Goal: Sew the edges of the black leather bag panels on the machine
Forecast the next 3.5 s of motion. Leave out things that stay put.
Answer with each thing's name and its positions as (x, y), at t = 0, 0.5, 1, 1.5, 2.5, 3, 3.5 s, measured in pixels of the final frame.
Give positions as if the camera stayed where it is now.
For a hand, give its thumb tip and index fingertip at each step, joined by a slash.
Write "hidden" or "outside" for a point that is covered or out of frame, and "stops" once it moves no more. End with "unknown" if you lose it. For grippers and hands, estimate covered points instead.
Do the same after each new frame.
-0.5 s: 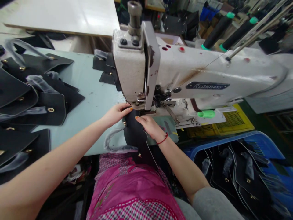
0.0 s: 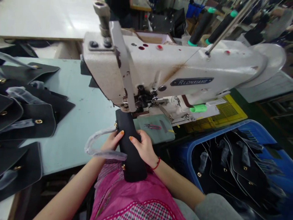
black leather bag panel with wrapped handle: (130, 145) (129, 148) (130, 150) (128, 145) (124, 127) (121, 123) (120, 121)
right hand: (131, 137)/(132, 133) (134, 136)/(134, 138) (134, 136)/(137, 141) (132, 130)/(137, 136) (129, 116)/(132, 123) (129, 115)/(134, 123) (131, 113)/(132, 121)

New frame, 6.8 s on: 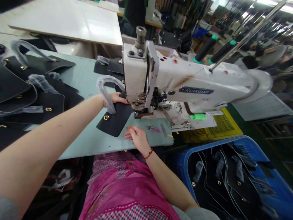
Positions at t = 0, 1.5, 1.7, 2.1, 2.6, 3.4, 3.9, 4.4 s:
black leather bag panel with wrapped handle: (120, 109) (125, 115) (125, 114) (125, 114) (128, 116) (129, 119) (129, 118) (127, 114)
left hand: (129, 101)/(130, 99) (126, 113)/(129, 110) (126, 111)/(128, 109) (126, 111)/(128, 109) (127, 114)/(128, 111) (131, 118)/(129, 114) (131, 117)/(128, 113) (129, 112)/(127, 109)
right hand: (129, 127)/(126, 131) (133, 121)/(136, 129) (133, 119)/(136, 127) (133, 119)/(134, 127) (137, 119)/(138, 126) (141, 115)/(144, 121) (142, 114)/(143, 120) (140, 115)/(139, 121)

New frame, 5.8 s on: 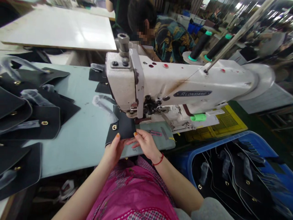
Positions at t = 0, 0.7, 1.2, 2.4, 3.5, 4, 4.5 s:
black leather bag panel with wrapped handle: (121, 117) (121, 119) (121, 119) (115, 109) hidden (109, 134) (107, 127)
left hand: (122, 136)/(126, 129) (130, 134)/(128, 135) (131, 134)/(130, 140) (129, 122)/(128, 130) unknown
right hand: (133, 133)/(129, 134) (133, 134)/(134, 141) (136, 132)/(134, 140) (139, 132)/(137, 138) (137, 140)/(137, 144) (139, 139)/(138, 142) (126, 120)/(132, 131)

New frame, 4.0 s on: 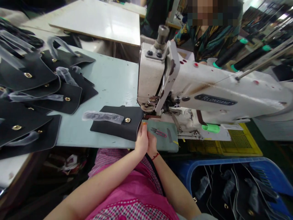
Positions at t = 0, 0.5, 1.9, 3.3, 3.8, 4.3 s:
black leather bag panel with wrapped handle: (118, 122) (118, 115) (117, 123) (114, 112) (113, 111) (111, 111)
left hand: (146, 127)/(149, 124) (113, 126)/(115, 114) (134, 126)/(137, 109) (133, 107)/(131, 107) (126, 127)/(124, 130) (142, 113)/(135, 119)
right hand: (144, 134)/(143, 137) (138, 113)/(141, 125) (144, 132)/(142, 139) (142, 114)/(138, 123) (143, 111)/(137, 119) (144, 131)/(141, 137)

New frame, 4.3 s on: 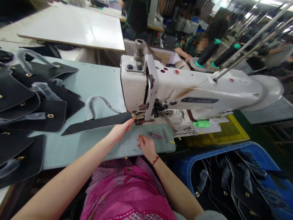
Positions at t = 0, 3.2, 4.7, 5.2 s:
black leather bag panel with wrapped handle: (101, 123) (133, 152) (128, 152) (130, 149)
left hand: (134, 120)/(128, 127) (134, 117)/(135, 115) (125, 128)/(126, 119) (126, 133)/(127, 121)
right hand: (139, 137)/(137, 143) (134, 124)/(139, 132) unknown

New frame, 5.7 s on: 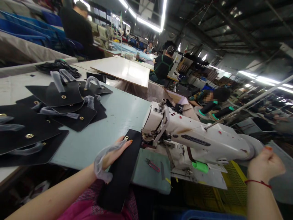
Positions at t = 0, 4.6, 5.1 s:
black leather bag panel with wrapped handle: (121, 169) (109, 149) (110, 149)
right hand: (264, 151)/(262, 158) (90, 192)/(81, 177) (89, 188)/(86, 173)

